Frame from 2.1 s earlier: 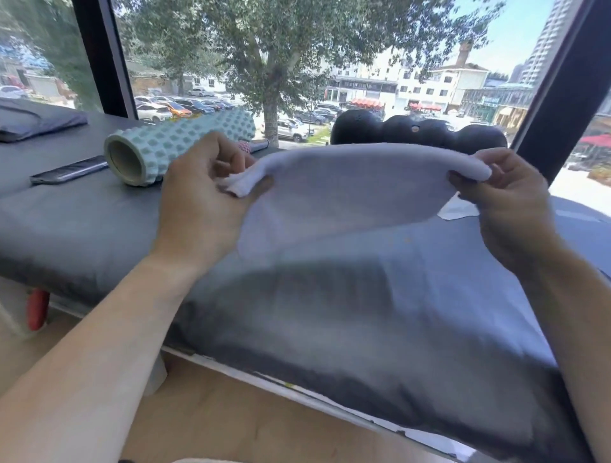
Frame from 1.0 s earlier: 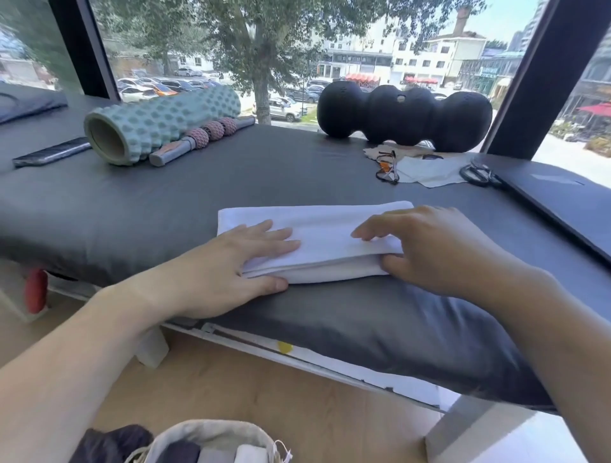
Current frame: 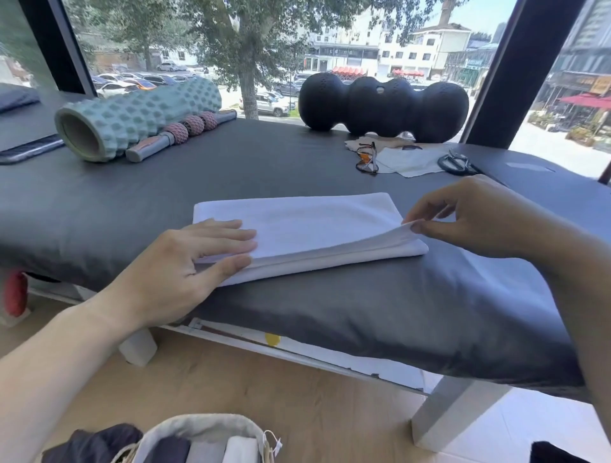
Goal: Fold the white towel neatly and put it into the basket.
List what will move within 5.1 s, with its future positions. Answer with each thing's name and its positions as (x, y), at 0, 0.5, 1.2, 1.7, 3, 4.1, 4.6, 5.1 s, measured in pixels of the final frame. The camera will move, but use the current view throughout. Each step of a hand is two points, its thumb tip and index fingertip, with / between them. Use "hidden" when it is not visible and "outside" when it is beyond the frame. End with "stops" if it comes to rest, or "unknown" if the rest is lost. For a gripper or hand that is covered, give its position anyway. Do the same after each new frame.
white towel: (310, 234) (310, 234) (305, 234) (304, 236) (304, 246) (315, 239) (344, 226) (268, 252)
left hand: (248, 261)/(260, 242) (231, 255)/(238, 252) (235, 274)/(232, 261) (212, 260)/(232, 252) (271, 207)/(268, 204) (298, 215)/(289, 200) (357, 238)/(346, 214) (212, 187)/(226, 202)
right hand: (411, 227)/(406, 231) (409, 235)/(419, 231) (410, 251)/(401, 239) (409, 226)/(390, 229) (341, 182)/(331, 180) (362, 223)/(390, 234) (389, 171)/(382, 174) (243, 200)/(244, 169)

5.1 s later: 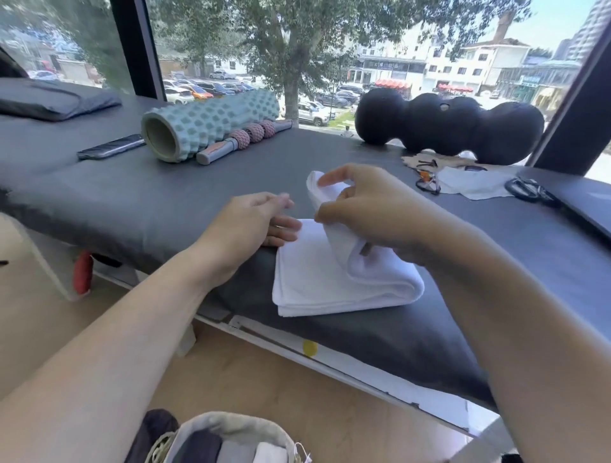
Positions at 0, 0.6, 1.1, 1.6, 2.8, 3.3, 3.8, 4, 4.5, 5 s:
white towel: (342, 267) (331, 263) (323, 269) (337, 265) (361, 250) (364, 248) (363, 266) (365, 272) (370, 292) (369, 260)
left hand: (284, 196)/(293, 211) (290, 207)/(285, 205) (310, 228)/(315, 207) (315, 239)/(303, 208) (333, 251)/(335, 220) (317, 251)/(328, 212) (304, 250)/(329, 237) (300, 255)/(331, 245) (347, 316)/(351, 255) (343, 289)/(351, 236)
right hand: (318, 212)/(318, 182) (320, 207)/(314, 177) (305, 311)/(316, 215) (347, 242)/(400, 266) (383, 226)/(367, 216) (395, 256)/(380, 220) (399, 262)/(397, 259) (407, 269)/(404, 276) (400, 325)/(382, 257) (388, 299)/(369, 240)

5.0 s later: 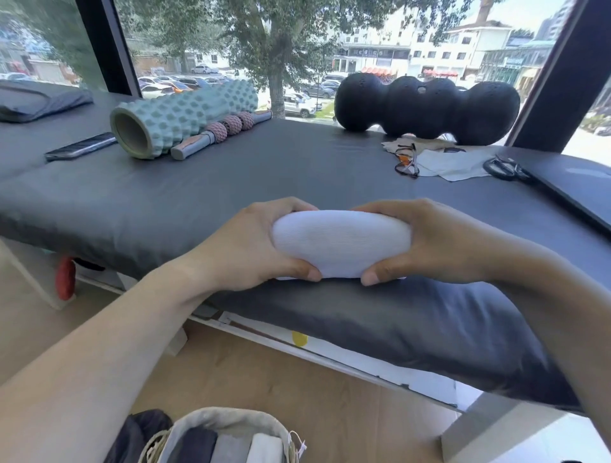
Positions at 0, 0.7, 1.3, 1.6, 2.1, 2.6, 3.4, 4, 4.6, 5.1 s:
white towel: (342, 243) (340, 237) (312, 239) (220, 307) (93, 451) (155, 437) outside outside outside (141, 425)
left hand: (320, 274)/(326, 221) (317, 259)/(311, 230) (335, 270)/(320, 226) (261, 333)/(267, 253) (152, 368)/(145, 364) (144, 366)/(142, 361) (145, 379)/(154, 352) (149, 384)/(156, 356) (146, 389)/(151, 359) (144, 388)/(148, 358)
right hand: (363, 281)/(344, 224) (361, 260)/(365, 233) (345, 233)/(328, 186) (239, 278)/(247, 248) (130, 452)/(131, 396) (176, 433)/(181, 407) outside/(195, 461) outside/(185, 427) outside/(186, 430) (265, 413)/(272, 408)

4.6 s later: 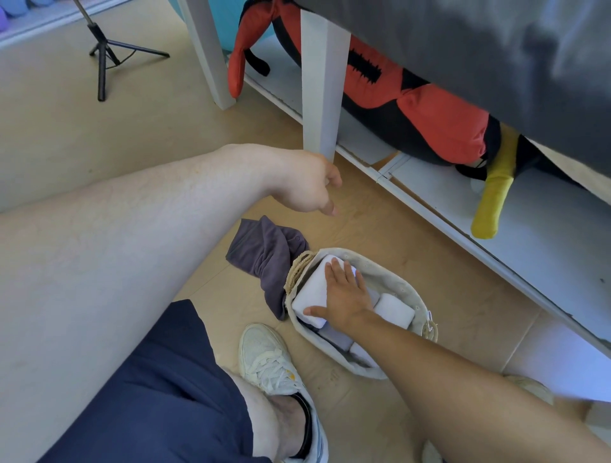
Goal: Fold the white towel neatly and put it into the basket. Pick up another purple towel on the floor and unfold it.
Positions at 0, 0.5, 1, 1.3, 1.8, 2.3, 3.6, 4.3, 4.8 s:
white towel: (318, 289) (310, 239) stops
purple towel with lettering: (267, 256) (267, 256) (267, 256) (256, 232) (235, 241) (309, 215) (597, 227) outside outside
left hand: (338, 208)/(338, 179) (338, 206)/(336, 177) (274, 178)/(295, 168) (230, 169)/(243, 162) (213, 176)/(231, 158) (324, 183)/(326, 182) outside outside outside
right hand: (304, 304)/(329, 260) (407, 281)/(412, 280) (365, 228)/(370, 217) (263, 239)/(262, 237) (230, 248)/(231, 250) (323, 166)/(326, 165) unknown

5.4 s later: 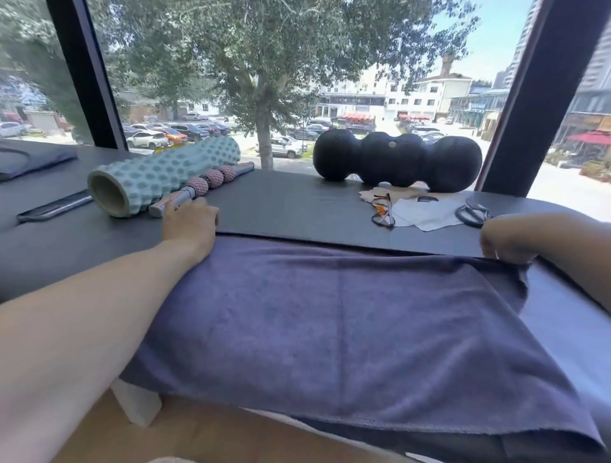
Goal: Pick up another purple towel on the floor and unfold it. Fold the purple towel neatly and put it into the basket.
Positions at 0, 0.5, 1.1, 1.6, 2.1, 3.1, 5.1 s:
purple towel with lettering: (342, 329) (339, 324) (336, 322) (331, 311) (371, 338) (308, 326) hidden
left hand: (199, 221)/(214, 222) (254, 239)/(236, 228) (411, 289)/(412, 260) (558, 371)/(523, 379) (322, 265)/(301, 247) (183, 216)/(173, 214) unknown
right hand: (503, 263)/(499, 266) (384, 261)/(380, 250) (427, 238)/(444, 233) (487, 249)/(499, 253) (503, 253)/(493, 251) (465, 252)/(480, 257) unknown

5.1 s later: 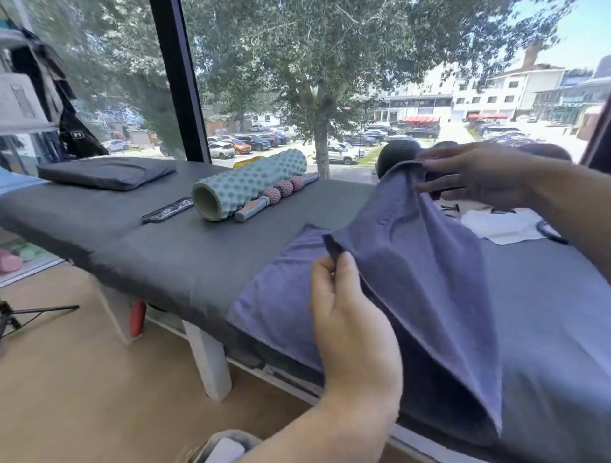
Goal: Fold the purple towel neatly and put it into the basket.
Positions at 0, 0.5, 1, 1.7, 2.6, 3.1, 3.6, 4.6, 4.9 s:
purple towel with lettering: hidden (357, 320) (343, 307) (333, 320) (372, 337) (385, 305) (383, 303) (396, 302) (398, 304)

